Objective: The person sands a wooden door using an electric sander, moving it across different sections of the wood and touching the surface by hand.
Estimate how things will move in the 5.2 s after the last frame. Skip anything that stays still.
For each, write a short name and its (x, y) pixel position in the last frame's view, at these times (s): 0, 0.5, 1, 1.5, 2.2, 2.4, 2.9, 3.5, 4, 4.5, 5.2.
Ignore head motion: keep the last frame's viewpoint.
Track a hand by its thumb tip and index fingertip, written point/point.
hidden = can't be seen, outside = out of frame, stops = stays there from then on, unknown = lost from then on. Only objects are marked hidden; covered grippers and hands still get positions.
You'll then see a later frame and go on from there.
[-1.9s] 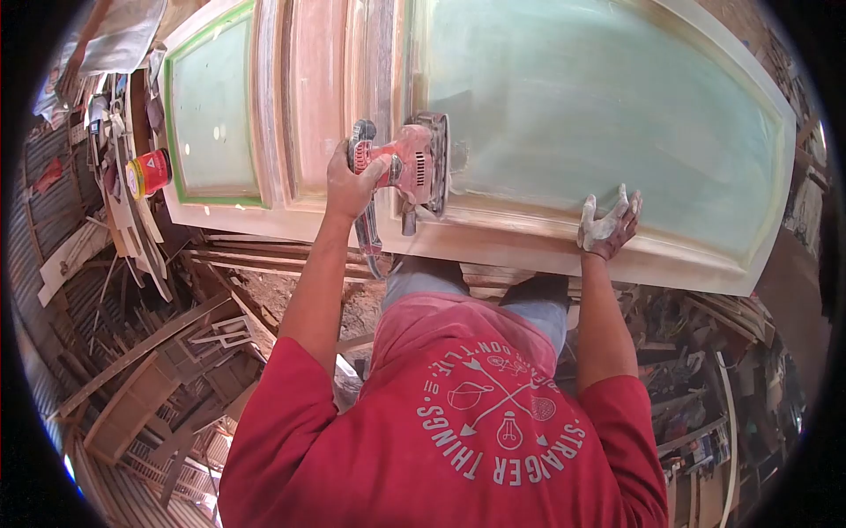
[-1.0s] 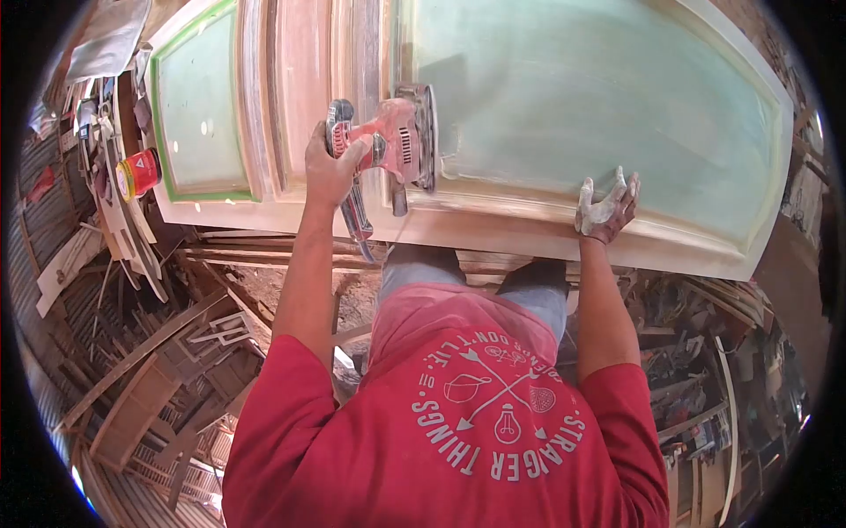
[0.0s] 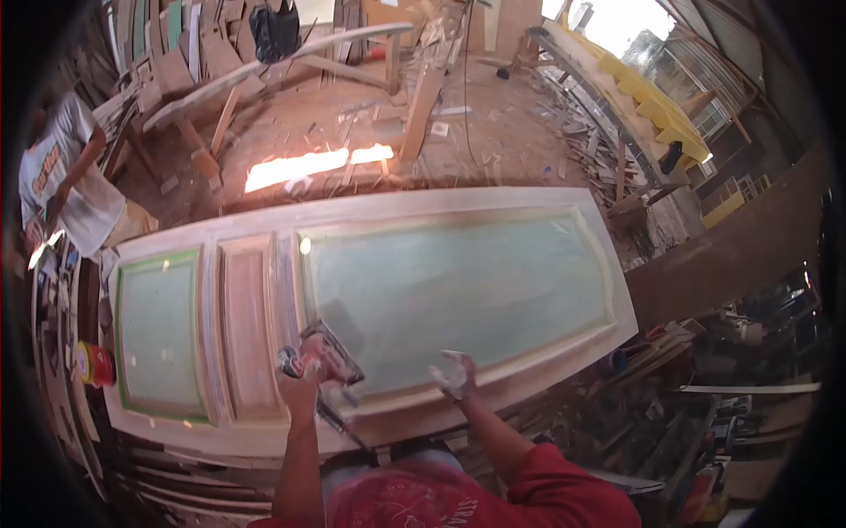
red electric sander: (321, 359) (342, 391) (323, 402) (342, 385) (481, 363) (515, 365) (535, 449) (525, 482) (503, 505) (621, 500) outside
black power cord: (360, 446) (360, 445) (361, 444) (382, 437) (439, 442) (467, 437) (463, 460) (440, 473) (415, 506) (563, 481) (557, 455)
left hand: (313, 362)/(293, 363) (353, 392)/(342, 397) (330, 403)/(294, 394) (359, 439)/(351, 422) (376, 437)/(380, 414) (364, 441)/(370, 412) (367, 430)/(372, 406) (431, 437)/(429, 439) (426, 494)/(427, 491) (611, 404)/(610, 397) (581, 277)/(568, 291)
right hand: (430, 375)/(446, 349) (372, 431)/(361, 386) (347, 411)/(342, 379) (350, 402)/(358, 369) (497, 399)/(496, 385) (521, 387)/(519, 377) (515, 452)/(526, 456) (502, 489)/(503, 489) (482, 514)/(491, 516) (588, 523)/(600, 519) outside

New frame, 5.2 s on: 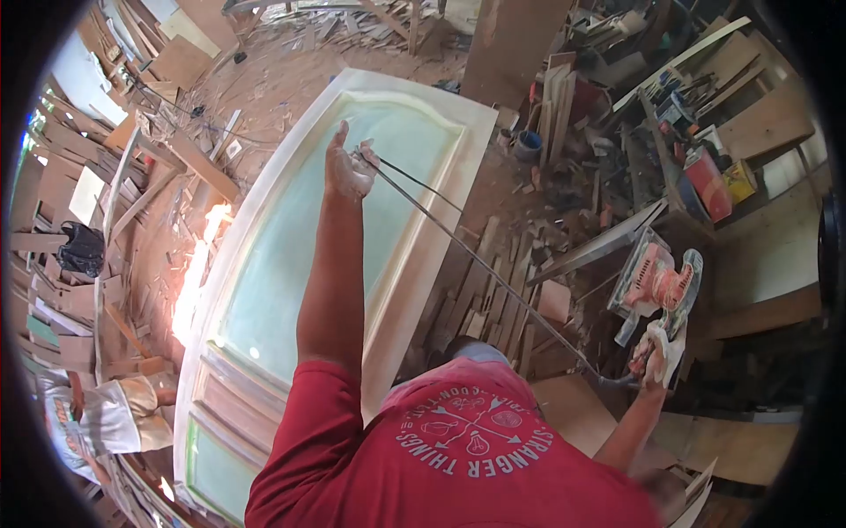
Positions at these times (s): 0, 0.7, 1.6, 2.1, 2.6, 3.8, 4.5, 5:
red electric sander: (660, 281) (603, 206) (629, 175) (454, 211) (324, 358) (309, 423) stops
black power cord: (489, 271) (560, 266) (556, 263) (498, 335) (390, 351) (342, 422) (345, 415) (346, 414)
left hand: (342, 121)/(363, 137) (537, 120)/(534, 134) (520, 84)/(517, 105) (405, 342)/(393, 324) (326, 379)/(292, 392) (286, 420)/(282, 421) stops
right hand: (654, 326)/(665, 312) (616, 243)/(626, 212) (636, 218)/(646, 198) (496, 264)/(492, 194) (332, 348)/(320, 330) (305, 418)/(296, 402) (307, 411)/(304, 400) (309, 410)/(308, 400)

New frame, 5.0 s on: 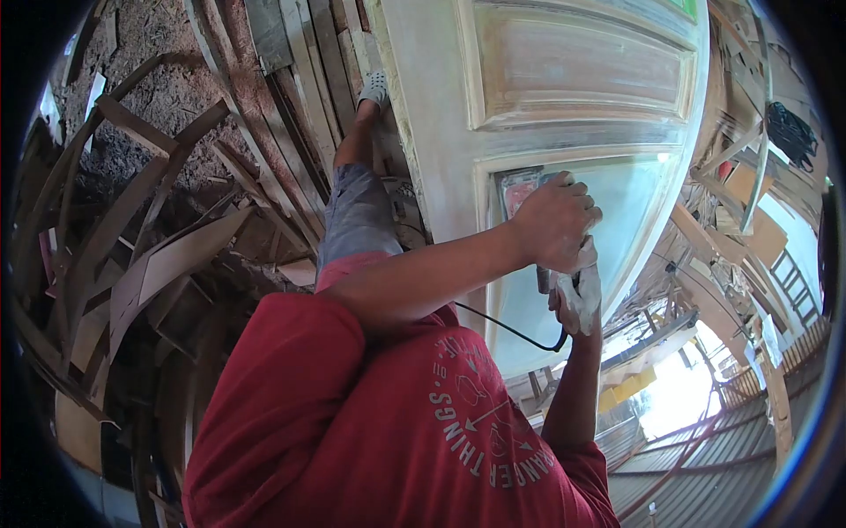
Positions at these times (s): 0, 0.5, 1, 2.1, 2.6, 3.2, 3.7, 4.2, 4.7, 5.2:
red electric sander: (535, 211) (552, 207) (585, 203) (548, 207) (538, 214) (544, 213) (590, 202) (593, 204) (559, 215) (558, 211)
black power cord: (509, 329) (519, 322) (547, 319) (517, 330) (512, 331) (519, 330) (555, 321) (563, 324) (533, 330) (525, 329)
left hand: (582, 252)/(587, 224) (601, 248)/(605, 222) (632, 236)/(630, 216) (601, 249)/(599, 225) (589, 251)/(590, 227) (595, 249)/(595, 224) (641, 237)/(636, 220) (645, 227)/(635, 210) (609, 230)/(602, 213) (610, 232)/(603, 215)
right hand: (556, 269)/(558, 269) (579, 261)/(587, 242) (612, 252)/(614, 237) (573, 264)/(579, 254) (560, 272)/(569, 265) (566, 271)/(574, 262) (617, 252)/(621, 245) (624, 249)/(628, 238) (584, 256)/(599, 233) (586, 255)/(596, 238)

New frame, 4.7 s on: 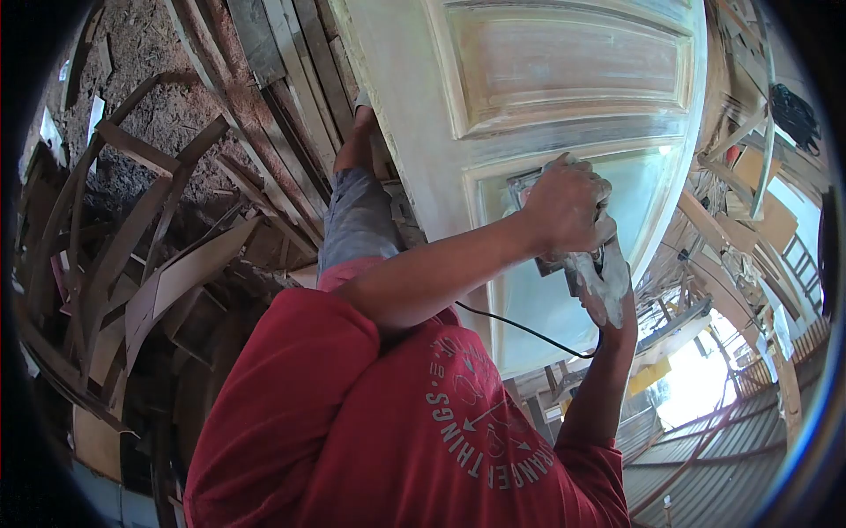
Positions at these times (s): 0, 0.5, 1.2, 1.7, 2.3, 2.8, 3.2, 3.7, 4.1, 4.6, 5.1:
red electric sander: (549, 211) (549, 207) (534, 212) (536, 216) (552, 212) (572, 215) (633, 205) (650, 235) (606, 241) (620, 234) (662, 211)
black power cord: (526, 330) (519, 329) (510, 332) (514, 332) (520, 327) (538, 322) (583, 309) (613, 316) (620, 313) (630, 309) (639, 305)
left hand: (601, 224)/(593, 207) (603, 227)/(595, 209) (584, 249)/(583, 228) (584, 254)/(584, 234) (594, 249)/(596, 233) (601, 232)/(600, 219) (652, 203)/(649, 200) (677, 209)/(668, 200) (610, 245)/(605, 210) (628, 228)/(614, 197) (669, 200)/(658, 184)
right hand: (576, 253)/(592, 228) (578, 251)/(590, 233) (554, 273)/(561, 269) (553, 278)/(563, 262) (564, 268)/(573, 253) (572, 263)/(598, 228) (634, 236)/(646, 210) (655, 245)/(660, 226) (590, 273)/(594, 258) (605, 269)/(605, 261) (662, 240)/(670, 227)

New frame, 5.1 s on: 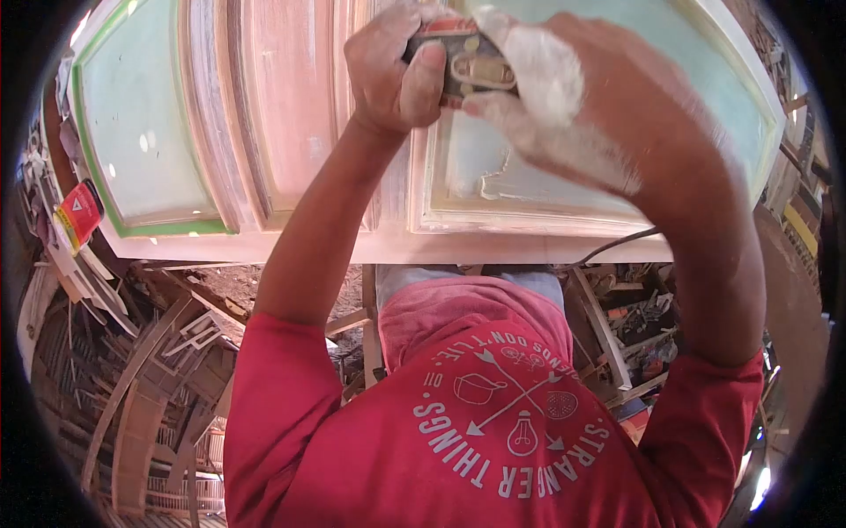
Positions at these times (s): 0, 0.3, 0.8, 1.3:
red electric sander: (465, 63) (498, 20) (471, 33) (461, 158)
black power cord: (615, 243) (632, 216) (622, 244) hidden
left hand: (439, 44)/(444, 17) outside (442, 11)/outside (431, 162)/(433, 124)
right hand: (513, 109)/(517, 40) (505, 8)/outside (479, 63)/(514, 40) (476, 207)/(475, 143)

